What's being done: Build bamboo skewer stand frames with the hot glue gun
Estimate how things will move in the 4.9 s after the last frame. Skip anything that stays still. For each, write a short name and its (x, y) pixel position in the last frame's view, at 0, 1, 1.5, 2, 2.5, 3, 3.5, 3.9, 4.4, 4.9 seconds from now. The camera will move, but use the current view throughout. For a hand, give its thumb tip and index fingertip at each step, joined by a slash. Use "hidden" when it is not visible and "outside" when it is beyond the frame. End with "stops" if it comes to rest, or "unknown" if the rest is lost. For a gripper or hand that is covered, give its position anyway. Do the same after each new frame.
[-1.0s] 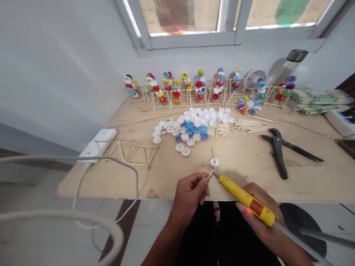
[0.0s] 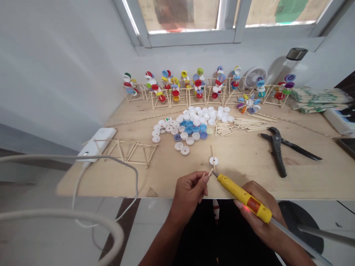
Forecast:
yellow hot glue gun: (245, 198) (258, 183) (252, 173) stops
short bamboo stick: (210, 172) (202, 164) (207, 160) stops
left hand: (211, 176)/(212, 175) (204, 166)/(205, 166) (204, 163)/(206, 164) (204, 162)/(206, 162) (204, 162)/(206, 163) (205, 162)/(205, 163) (205, 162)/(206, 163) (204, 162)/(206, 163) (195, 165)/(198, 160) (202, 178)/(205, 175)
right hand: (239, 200)/(243, 205) (249, 188)/(246, 184) (245, 178)/(241, 177) stops

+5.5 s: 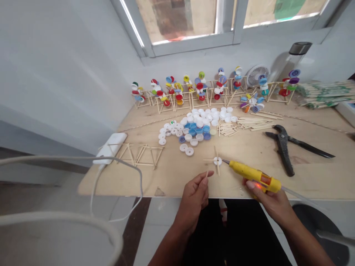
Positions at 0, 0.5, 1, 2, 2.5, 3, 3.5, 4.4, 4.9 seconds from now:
yellow hot glue gun: (255, 177) (247, 197) (245, 197) (245, 195) (245, 195) (247, 191) (290, 214) (307, 150) (298, 149)
short bamboo stick: (207, 175) (210, 174) (211, 174) (211, 174) (211, 174) (211, 175) (214, 173) (221, 181) (222, 179)
left hand: (210, 177)/(212, 172) (213, 178)/(215, 171) (214, 179)/(215, 174) (213, 179)/(215, 174) (213, 180)/(215, 174) (213, 180)/(214, 173) (215, 177)/(220, 173) (220, 186)/(228, 186) (221, 184)/(230, 189)
right hand: (247, 182)/(244, 179) (240, 200)/(239, 200) (239, 200)/(241, 203) (239, 198)/(244, 203) (238, 197)/(244, 202) (240, 194)/(245, 199) (266, 211)/(257, 194) (310, 157)/(308, 150) (306, 159)/(307, 148)

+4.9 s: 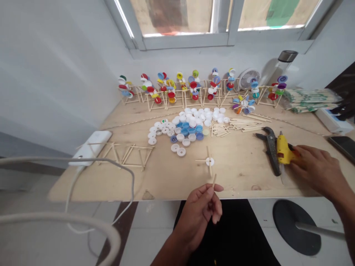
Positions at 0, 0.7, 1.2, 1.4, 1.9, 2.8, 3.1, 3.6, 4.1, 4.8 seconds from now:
short bamboo stick: (214, 181) (220, 180) (221, 161) (217, 162) stops
left hand: (213, 186)/(222, 190) (220, 185)/(227, 196) (210, 179)/(208, 171) (209, 176)/(209, 169) (206, 174)/(209, 168) (206, 173)/(209, 166) (206, 173)/(209, 167) (205, 174)/(209, 167) (205, 174)/(209, 167) (217, 177)/(211, 159)
right hand: (291, 160)/(292, 149) (220, 186)/(216, 185) (224, 164)/(221, 166) (222, 164)/(218, 165) (220, 162)/(216, 164) (219, 163)/(215, 165) (219, 162)/(216, 165) (219, 162)/(217, 166) (219, 161)/(217, 166) (234, 174)/(229, 166)

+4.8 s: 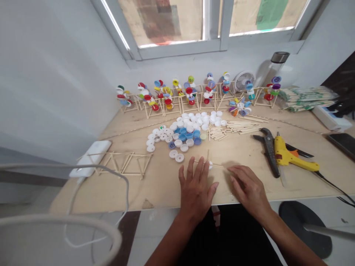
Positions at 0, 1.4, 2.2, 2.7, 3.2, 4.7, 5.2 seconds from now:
small bunch of short bamboo sticks: hidden hidden hidden hidden (223, 138) (226, 178) (197, 189)
left hand: (215, 182)/(209, 164) (197, 172)/(202, 162) (197, 177)/(201, 173) (198, 176)/(201, 174) (199, 175)/(201, 177) (214, 196)/(218, 190) (204, 188)/(207, 200)
right hand: (233, 177)/(227, 170) (237, 178)/(231, 174) (224, 139)/(220, 138) (224, 140)/(222, 140) (225, 144)/(224, 145) (229, 183)/(232, 188) (223, 192)/(219, 192)

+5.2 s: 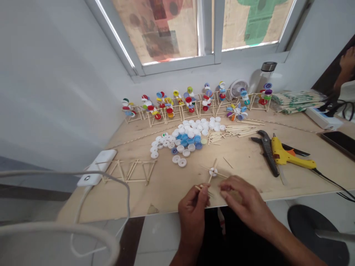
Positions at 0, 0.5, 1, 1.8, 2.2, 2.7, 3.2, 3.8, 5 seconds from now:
small bunch of short bamboo sticks: (200, 189) (202, 172) (205, 184) (198, 186) (202, 188) (195, 182) (209, 181) (206, 180) hidden
short bamboo stick: (228, 163) (227, 161) (226, 157) (219, 197) (211, 196) (222, 187) (227, 171) stops
left hand: (206, 187)/(210, 199) (204, 174)/(205, 181) (208, 186)/(209, 193) (198, 180)/(203, 185) (205, 184)/(210, 186) (201, 183)/(205, 186) (210, 184)/(212, 189) (209, 183)/(210, 189) (218, 185)/(223, 185)
right hand: (224, 191)/(221, 191) (231, 164)/(233, 167) (234, 159)/(235, 162) (225, 201)/(226, 207) (216, 204)/(217, 209) (225, 191)/(226, 196) (234, 173)/(235, 177) (230, 170)/(231, 174) (228, 170)/(231, 175)

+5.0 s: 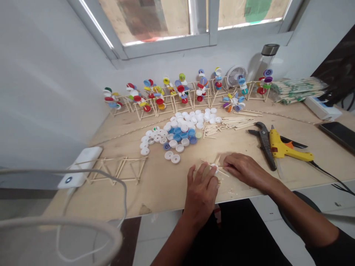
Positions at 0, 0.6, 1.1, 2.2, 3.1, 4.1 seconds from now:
yellow hot glue gun: (281, 147) (281, 147) (281, 147) (281, 147) (281, 147) (295, 170)
small bunch of short bamboo sticks: hidden hidden hidden (209, 191) (201, 197) (193, 179)
short bamboo stick: (221, 167) (221, 166) (221, 166) (216, 186) hidden hidden
left hand: (214, 183)/(219, 182) (214, 183)/(218, 184) (215, 184)/(219, 182) (213, 194)/(220, 201) (206, 201)/(210, 198) (197, 182)/(203, 180)
right hand: (225, 166)/(227, 171) (225, 165)/(226, 169) (225, 165)/(227, 169) (227, 191)/(226, 193) (274, 175)/(270, 163) (277, 177)/(268, 166)

